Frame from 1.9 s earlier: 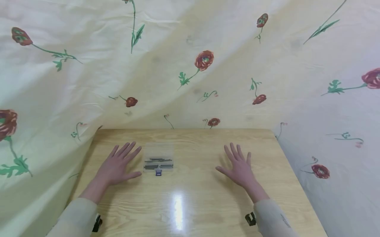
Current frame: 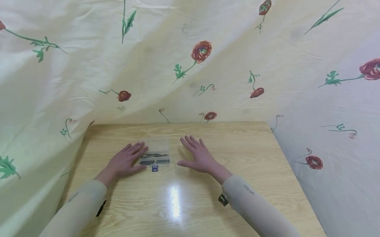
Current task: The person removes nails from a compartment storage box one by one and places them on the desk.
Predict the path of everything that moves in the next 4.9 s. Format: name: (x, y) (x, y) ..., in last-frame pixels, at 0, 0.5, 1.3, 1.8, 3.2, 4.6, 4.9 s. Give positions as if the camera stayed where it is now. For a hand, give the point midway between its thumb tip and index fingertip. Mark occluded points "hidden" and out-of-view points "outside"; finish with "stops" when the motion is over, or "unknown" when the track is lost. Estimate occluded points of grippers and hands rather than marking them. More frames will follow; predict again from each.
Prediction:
right hand: (186, 150) (182, 151) (174, 147) (171, 147) (162, 150) stops

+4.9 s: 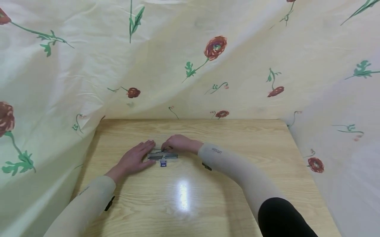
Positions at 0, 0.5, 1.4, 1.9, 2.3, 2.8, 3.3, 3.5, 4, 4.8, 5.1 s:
thin dark metal nail: hidden hidden hidden (169, 152) (169, 146) (194, 138) (198, 140) stops
right hand: (170, 151) (171, 153) (176, 154) (174, 154) (175, 148) (200, 139) (206, 140) (206, 140) (205, 140) (178, 151) (176, 152)

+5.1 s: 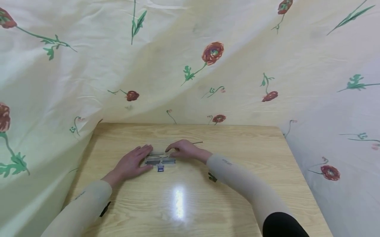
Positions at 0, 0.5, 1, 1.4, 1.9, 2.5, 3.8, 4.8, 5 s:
thin dark metal nail: hidden hidden hidden hidden hidden hidden (164, 155) (196, 145) (196, 146)
right hand: (174, 155) (172, 155) (172, 156) (169, 157) (170, 157) (170, 157) (172, 156) (207, 147) (208, 146)

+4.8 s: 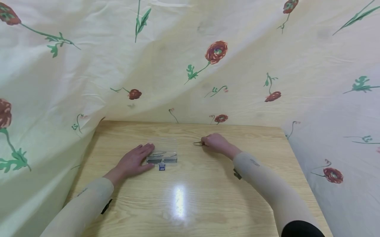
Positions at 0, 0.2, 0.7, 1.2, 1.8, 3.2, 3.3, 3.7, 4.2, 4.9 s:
right hand: (210, 146) (210, 146) (204, 145) (203, 144) (204, 142) (179, 151) (178, 152) (177, 154) stops

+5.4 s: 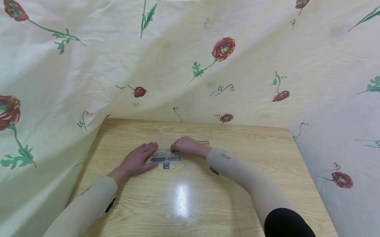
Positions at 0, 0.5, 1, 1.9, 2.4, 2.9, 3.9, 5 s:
thin dark metal nail: hidden hidden (170, 151) (180, 142) (201, 147) (201, 146) hidden hidden
right hand: (178, 154) (180, 153) (181, 152) (187, 142) (208, 148) (209, 147) (189, 146) (169, 153)

